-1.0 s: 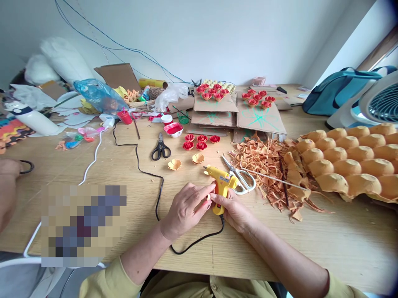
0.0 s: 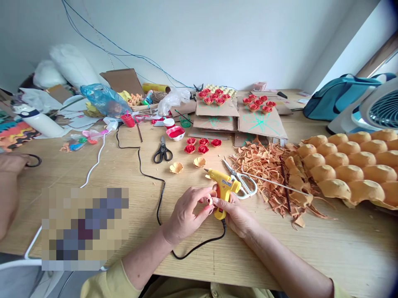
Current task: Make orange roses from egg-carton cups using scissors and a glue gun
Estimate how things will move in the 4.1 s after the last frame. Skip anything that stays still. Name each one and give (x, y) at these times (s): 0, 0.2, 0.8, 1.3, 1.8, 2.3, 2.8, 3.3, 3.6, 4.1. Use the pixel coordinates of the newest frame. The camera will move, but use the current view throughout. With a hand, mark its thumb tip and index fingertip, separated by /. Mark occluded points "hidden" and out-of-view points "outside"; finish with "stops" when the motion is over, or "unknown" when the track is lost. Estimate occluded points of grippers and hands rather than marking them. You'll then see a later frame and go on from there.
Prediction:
left hand: (210, 205)/(213, 189) (209, 206)/(213, 190) (199, 197)/(200, 187) (199, 190)/(199, 192) (202, 193)/(198, 195) (208, 203)/(211, 198) stops

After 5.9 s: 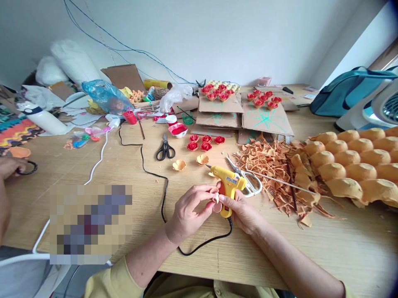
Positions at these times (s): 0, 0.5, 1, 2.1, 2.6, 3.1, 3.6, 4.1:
yellow hot glue gun: (231, 182) (231, 183) (228, 201) (221, 208) (221, 209) (234, 189) (233, 185) (232, 186)
rolled orange egg-carton rosebud: (216, 199) (210, 195) (195, 191) (196, 188) (196, 187) (203, 191) (212, 196) (212, 195)
left hand: (211, 201)/(217, 198) (206, 196)/(207, 193) (200, 191)/(198, 188) (195, 188)/(197, 187) (195, 186)/(196, 186) (205, 193)/(202, 189) (209, 196)/(211, 195) (212, 198)/(214, 197)
right hand: (217, 196)/(216, 192) (219, 193)/(215, 194) (218, 213)/(218, 214) (214, 216)/(221, 222) (214, 215)/(221, 222) (221, 196)/(221, 197) (215, 194)/(220, 194) (214, 195)/(221, 193)

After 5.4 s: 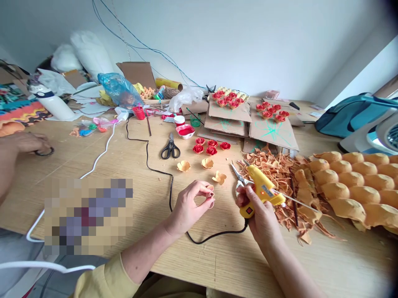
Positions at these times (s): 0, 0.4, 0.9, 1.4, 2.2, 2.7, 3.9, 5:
yellow hot glue gun: (262, 186) (245, 191) (236, 193) (238, 192) (241, 195) (242, 196) (248, 197) (255, 205)
rolled orange egg-carton rosebud: (211, 199) (211, 196) (214, 201) (213, 198) (216, 199) (216, 199) (219, 201) (218, 201)
left hand: (211, 199)/(210, 196) (215, 200)/(210, 195) (216, 202)/(215, 199) (217, 197)/(209, 196) (220, 199)/(214, 199) (219, 199)/(212, 184) (222, 208)/(222, 198) (217, 207)/(222, 197)
right hand: (248, 188)/(247, 189) (228, 197)/(231, 196) (219, 203)/(223, 199) (217, 206)/(223, 198) (216, 203)/(221, 198) (218, 203)/(222, 199) (222, 204)/(228, 201) (226, 204)/(232, 205)

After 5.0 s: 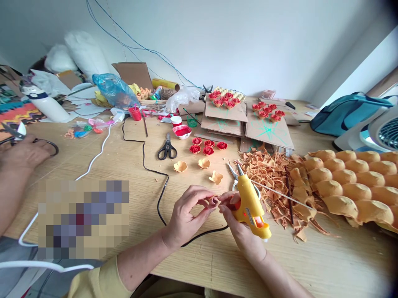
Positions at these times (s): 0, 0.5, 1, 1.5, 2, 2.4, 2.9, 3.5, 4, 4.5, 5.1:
yellow hot glue gun: (250, 204) (248, 204) (242, 196) (239, 196) (232, 196) (239, 202) (232, 210) (232, 210) (232, 212) (230, 214) (226, 216)
rolled orange egg-carton rosebud: (214, 201) (214, 201) (213, 201) (209, 199) (211, 203) (200, 192) (197, 188) stops
left hand: (213, 207)/(218, 197) (214, 207)/(218, 197) (213, 205)/(217, 198) (207, 200)/(212, 195) (208, 205)/(213, 200) (201, 195)/(201, 188) (200, 193)/(197, 183) stops
right hand: (221, 204)/(228, 205) (221, 202)/(222, 204) (218, 201)/(223, 202) (222, 204)/(222, 203) (213, 208)/(217, 205) (225, 208)/(224, 214) (220, 220)/(218, 222) (219, 218)/(219, 223) (217, 217)/(221, 225) (219, 217)/(222, 226) (220, 218)/(226, 227)

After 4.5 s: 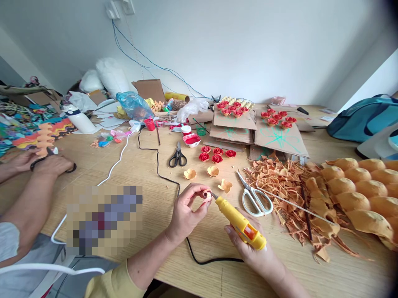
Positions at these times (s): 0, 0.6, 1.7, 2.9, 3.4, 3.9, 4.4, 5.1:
yellow hot glue gun: (240, 223) (236, 226) (250, 202) (251, 206) (251, 208) (251, 206) (250, 206) (256, 204)
rolled orange egg-carton rosebud: (206, 196) (206, 195) (222, 209) (222, 210) (222, 211) (222, 211) (222, 211) (225, 208)
left hand: (209, 199)/(209, 192) (210, 199)/(208, 191) (223, 214)/(223, 206) (226, 215)/(227, 207) (226, 216)/(227, 208) (224, 215)/(227, 209) (224, 214)/(227, 208) (229, 212)/(232, 206)
right hand: (228, 226)/(231, 236) (230, 228)/(236, 238) (228, 211)/(234, 210) (226, 213)/(233, 213) (226, 214)/(233, 217) (226, 213)/(230, 212) (225, 212)/(230, 212) (233, 208)/(237, 213)

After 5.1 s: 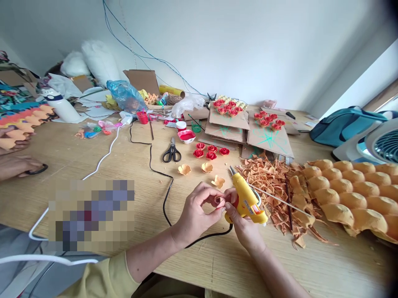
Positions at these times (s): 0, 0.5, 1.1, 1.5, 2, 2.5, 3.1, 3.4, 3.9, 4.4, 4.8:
yellow hot glue gun: (248, 198) (253, 191) (249, 192) (250, 194) (253, 193) (251, 194) stops
rolled orange egg-carton rosebud: (219, 201) (225, 193) (225, 198) stops
left hand: (222, 205)/(225, 199) (226, 195)/(232, 191) (223, 198)/(230, 195) (224, 198)/(229, 193) (224, 197)/(228, 193) stops
right hand: (226, 202)/(230, 206) (232, 193)/(238, 195) (229, 197)/(235, 198) (229, 195)/(234, 198) (230, 196)/(232, 199) (228, 199)/(232, 200) (228, 199)/(233, 201) (228, 198)/(232, 198) (230, 196)/(236, 201) (231, 195)/(235, 197) (231, 197)/(234, 198)

